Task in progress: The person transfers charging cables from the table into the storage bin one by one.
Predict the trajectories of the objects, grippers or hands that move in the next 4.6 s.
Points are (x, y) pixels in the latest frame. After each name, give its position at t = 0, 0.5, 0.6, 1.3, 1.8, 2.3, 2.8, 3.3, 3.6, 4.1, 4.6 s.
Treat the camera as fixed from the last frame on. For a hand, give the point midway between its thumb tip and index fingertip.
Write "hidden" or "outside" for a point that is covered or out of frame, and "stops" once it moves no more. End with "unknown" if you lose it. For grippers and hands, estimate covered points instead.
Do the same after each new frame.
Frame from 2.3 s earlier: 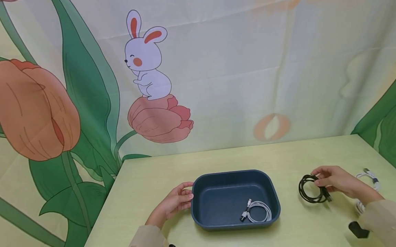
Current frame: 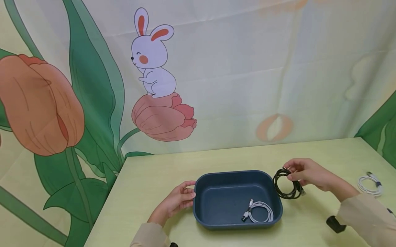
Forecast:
coiled black cable: (287, 184) (277, 183) (274, 183) (261, 181) (257, 183) (255, 187) stops
right hand: (271, 167) (260, 167) (259, 167) (246, 165) (241, 167) (238, 170) stops

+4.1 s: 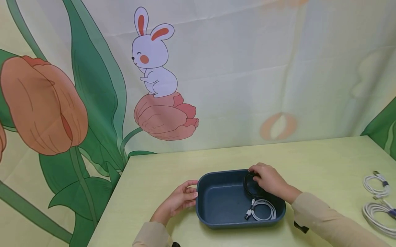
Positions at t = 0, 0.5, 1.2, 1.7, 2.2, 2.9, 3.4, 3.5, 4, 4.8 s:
right hand: (240, 169) (241, 171) (241, 173) (237, 173) (234, 170) (236, 168) (237, 167) (237, 167) (240, 164) (249, 161)

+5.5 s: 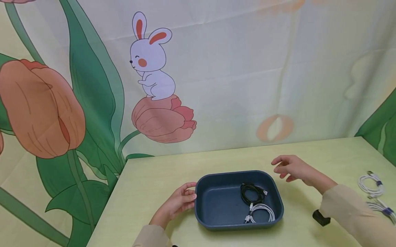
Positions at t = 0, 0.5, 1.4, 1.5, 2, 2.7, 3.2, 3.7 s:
right hand: (260, 162) (268, 163) (287, 159) (290, 159) (298, 160) (310, 159) (319, 158) (328, 160)

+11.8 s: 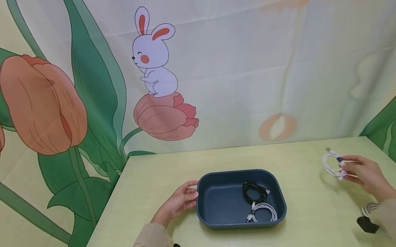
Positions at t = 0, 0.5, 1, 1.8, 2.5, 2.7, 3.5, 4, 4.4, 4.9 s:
small white cable coil with blue tie: (334, 164) (325, 162) (318, 161) (304, 161) (296, 163) (293, 164) (275, 169) (266, 174) (260, 179) (253, 184)
right hand: (320, 157) (311, 154) (304, 154) (290, 153) (284, 154) (282, 155) (266, 160) (258, 163) (251, 167) (245, 171)

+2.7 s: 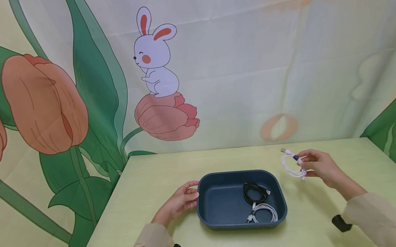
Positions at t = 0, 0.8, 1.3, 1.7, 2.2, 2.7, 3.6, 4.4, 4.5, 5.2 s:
small white cable coil with blue tie: (294, 165) (276, 170) (267, 175) (260, 179) (254, 185) (248, 188) (237, 187) (234, 192) (233, 193) (237, 196)
right hand: (283, 155) (267, 160) (259, 164) (252, 167) (246, 172) (240, 175) (231, 175) (229, 179) (229, 180) (230, 182)

